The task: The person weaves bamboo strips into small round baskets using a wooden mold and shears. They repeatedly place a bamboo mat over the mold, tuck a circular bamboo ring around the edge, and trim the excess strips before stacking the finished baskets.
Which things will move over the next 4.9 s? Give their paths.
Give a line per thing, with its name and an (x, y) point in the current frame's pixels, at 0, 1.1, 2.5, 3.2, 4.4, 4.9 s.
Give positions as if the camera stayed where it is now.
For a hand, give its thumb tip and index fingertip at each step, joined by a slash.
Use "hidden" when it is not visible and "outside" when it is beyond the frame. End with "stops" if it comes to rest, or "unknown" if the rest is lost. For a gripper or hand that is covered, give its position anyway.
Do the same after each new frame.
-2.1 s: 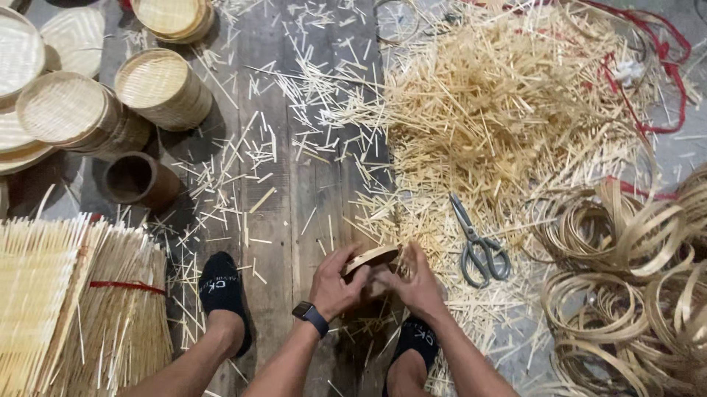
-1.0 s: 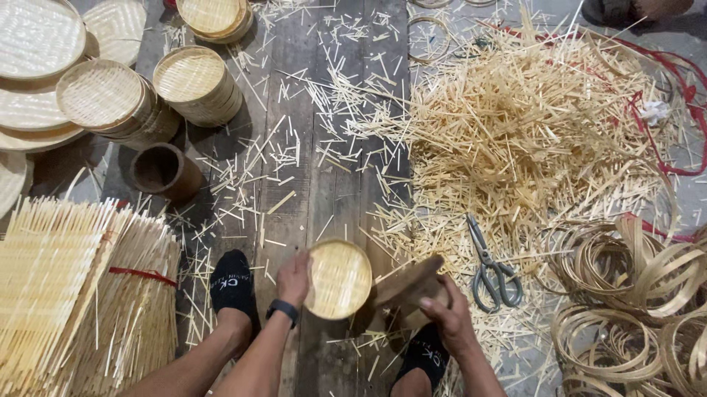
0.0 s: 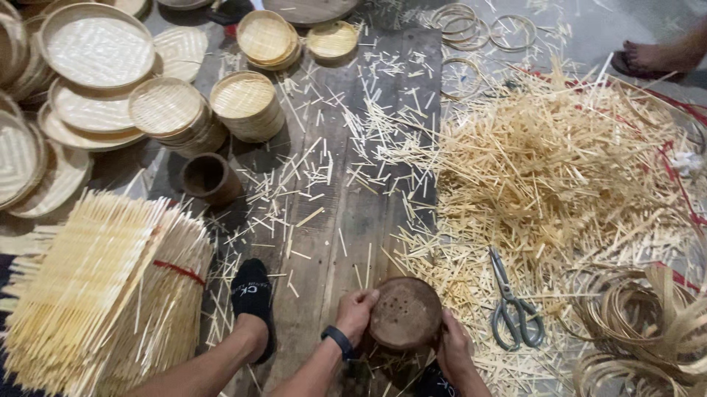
round wooden mold: (404, 313) (385, 299) hidden hidden hidden hidden
woven bamboo mat (basket body): hidden (103, 183) (386, 297) (385, 297) (393, 287) (390, 288)
left hand: (377, 292)/(380, 294) (83, 207)/(82, 226) (348, 300)/(346, 268) (372, 338)/(392, 298) (379, 329)/(403, 291) (380, 332)/(404, 292)
right hand: (447, 308)/(427, 309) (437, 311)/(424, 315) (409, 307)/(415, 300) (414, 310)/(419, 297) (551, 388)/(557, 389) outside/(588, 395)

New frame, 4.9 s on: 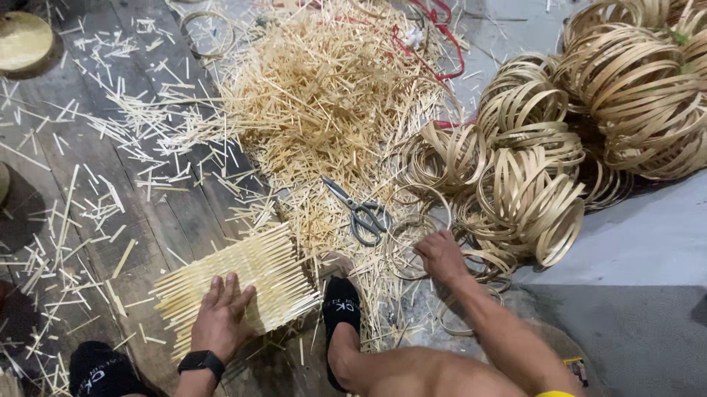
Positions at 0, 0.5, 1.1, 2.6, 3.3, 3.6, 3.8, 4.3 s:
woven bamboo mat (basket body): (237, 291) (217, 306) stops
thin bamboo ring: (420, 243) (296, 286) (269, 363) (230, 296) (235, 286) (237, 294) stops
left hand: (256, 334)/(254, 283) (245, 241)/(263, 238) (178, 272)/(230, 307) (160, 279)/(159, 297) (186, 301)/(184, 300) (197, 310)/(193, 308) (199, 308)/(193, 308) (202, 308)/(195, 307)
right hand: (417, 251)/(416, 248) (358, 304)/(350, 295) (230, 333)/(214, 328) (259, 230)/(278, 257) (265, 263)/(269, 258) (267, 269)/(270, 260) stops

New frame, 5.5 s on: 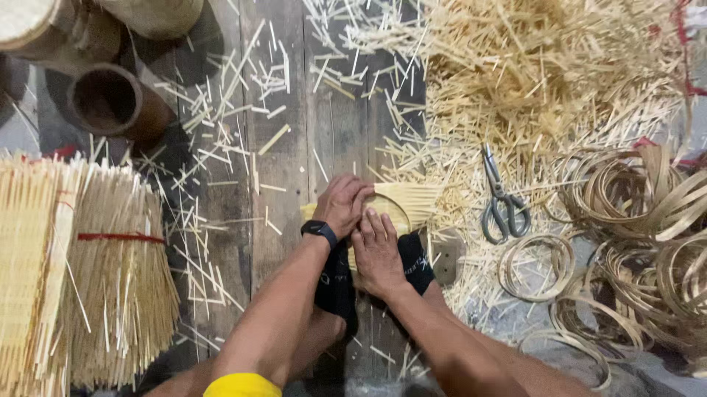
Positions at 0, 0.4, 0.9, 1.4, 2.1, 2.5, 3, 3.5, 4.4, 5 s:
woven bamboo mat (basket body): (378, 218) (374, 216) (375, 227) (375, 232) (360, 226) (368, 232) (369, 231) (390, 232) (389, 216) (391, 206)
thin bamboo ring: (376, 227) (372, 223) (369, 230) (369, 235) (359, 230) (365, 233) (365, 234) hidden hidden hidden
grey metal shears: (499, 197) (499, 197) (499, 197) (499, 197) (499, 197) (499, 197) (499, 197) (499, 197) (482, 216) (423, 246)
left hand: (367, 189)/(369, 186) (369, 181)/(367, 182) (365, 180)/(360, 182) (368, 185)/(360, 189) (326, 203)/(324, 206) (331, 197)/(322, 196) (364, 175)/(355, 192) (372, 238)/(378, 233) (388, 238)/(376, 190) (396, 233)/(381, 194)
right hand: (356, 268)/(359, 230) (377, 186)/(375, 181) (375, 182)/(384, 184) (378, 174)/(382, 187) (336, 184)/(355, 199) (366, 169)/(367, 196) (372, 178)/(375, 194) (544, 196)/(551, 202) (468, 242)/(472, 234) (408, 254)/(419, 273)

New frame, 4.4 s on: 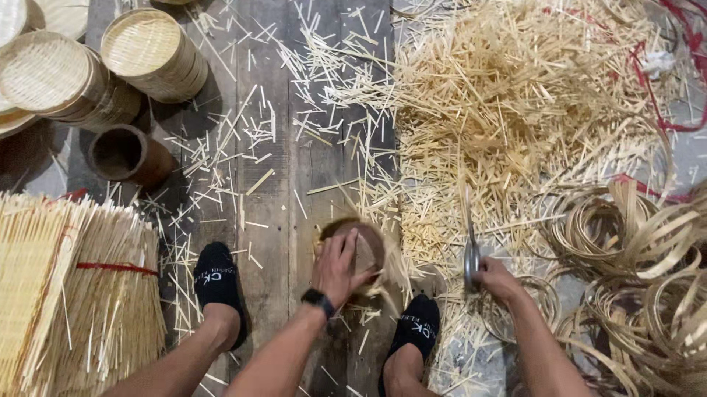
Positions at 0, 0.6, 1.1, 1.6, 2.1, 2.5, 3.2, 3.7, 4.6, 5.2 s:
round wooden mold: (356, 249) (357, 251) (358, 250) (356, 252) (370, 254) (375, 260) (368, 259) (368, 263) (365, 260) (364, 259)
woven bamboo mat (basket body): (356, 254) (356, 244) (357, 241) (356, 243) (368, 245) (373, 252) (366, 255) stops
grey metal shears: (472, 251) (400, 283) (407, 279) (410, 279) (423, 264) (423, 251) (430, 255) (425, 253) (425, 254) (416, 251)
left hand: (370, 275)/(352, 229) (374, 270)/(357, 233) (374, 272)/(358, 234) (372, 274)/(360, 236) (387, 277)/(358, 236) (383, 284)/(372, 237) (382, 283)/(355, 238) (365, 288)/(370, 245) (377, 281)/(355, 233) (381, 285)/(377, 238)
right hand: (459, 279)/(464, 270) (388, 291)/(401, 311) (395, 282)/(397, 294) (401, 291)/(404, 302) (432, 278)/(449, 275) (426, 268)/(450, 258) (435, 263)/(453, 256) (430, 269)/(445, 251) (427, 267)/(448, 251) (422, 267)/(440, 251)

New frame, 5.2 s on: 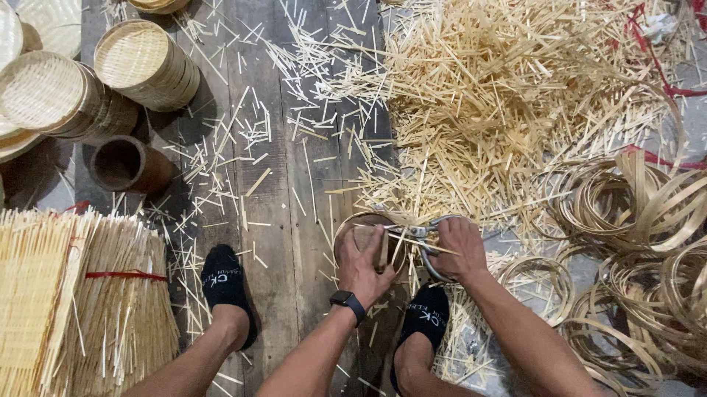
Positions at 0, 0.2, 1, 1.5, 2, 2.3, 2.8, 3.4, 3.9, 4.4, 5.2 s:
round wooden mold: (370, 246) (368, 246) (374, 252) (382, 281) (387, 284) (381, 282) (376, 277) (361, 277) (365, 274) (366, 259) (365, 254)
woven bamboo mat (basket body): (369, 245) (367, 246) (373, 252) (385, 254) (385, 260) (379, 262) (372, 249) (363, 254) (362, 252) (347, 246) (356, 235)
thin bamboo ring: hidden hidden hidden (385, 252) (385, 258) (379, 261) (372, 247) (363, 253) (362, 250) (347, 246) (356, 235)
grey metal shears: (422, 234) (432, 238) (480, 216) stops
left hand: (389, 271)/(380, 224) (378, 275)/(383, 229) (375, 242)/(353, 215) (376, 260)/(376, 241) (367, 266)/(365, 252) (373, 267)/(372, 248) (356, 262)/(354, 243) (350, 258)/(348, 241) (358, 258)/(356, 242) (351, 254)/(338, 233) (339, 227)/(343, 226)
right hand: (430, 250)/(448, 233) (440, 256)/(458, 245) (470, 233)/(502, 230) (389, 270)/(383, 239) (395, 270)/(393, 245) (389, 272)/(381, 249) (395, 267)/(392, 242) (376, 262)/(376, 243) (377, 256)/(370, 238) (350, 298)/(383, 234) (354, 270)/(372, 248)

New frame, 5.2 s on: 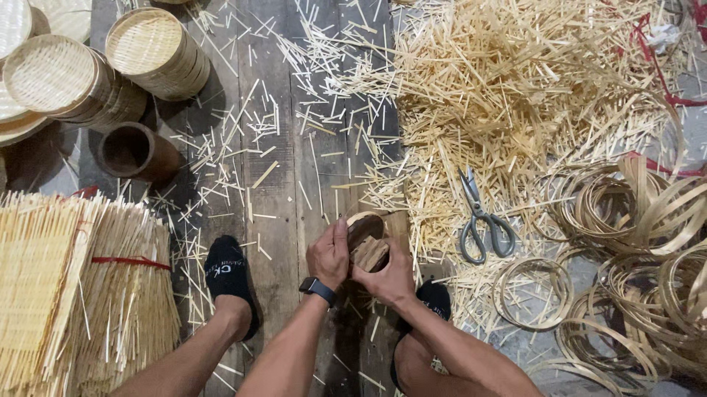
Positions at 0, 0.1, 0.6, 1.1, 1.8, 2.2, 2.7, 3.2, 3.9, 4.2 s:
round wooden mold: (369, 247) (369, 246) (411, 251) (423, 254) (348, 254) (332, 261) (332, 261) (332, 261) hidden hidden
woven bamboo mat (basket body): (360, 229) (359, 227) (317, 247) (313, 221) outside outside outside hidden hidden hidden
thin bamboo ring: (360, 229) (359, 227) (317, 247) (313, 221) outside outside outside hidden hidden hidden
woven bamboo mat: hidden hidden hidden hidden (31, 306) (30, 306) (39, 297) (241, 203) (349, 241) (351, 241)
left hand: (341, 222)/(345, 221) (339, 221)/(342, 220) (285, 228)/(292, 238) (292, 228)/(293, 230) (321, 237)/(312, 225) (96, 276)/(45, 270) (10, 283)/(13, 275) (249, 269)/(252, 254) (311, 244)/(307, 237) (312, 245)/(300, 236)
right hand: (356, 264)/(374, 243) (355, 266)/(375, 241) (436, 254)/(437, 251) (445, 257)/(442, 250) (389, 246)/(386, 244) (409, 252)/(403, 262) (407, 250)/(401, 255) (425, 226)/(390, 235) (387, 243)/(389, 235) (387, 239)/(389, 230)

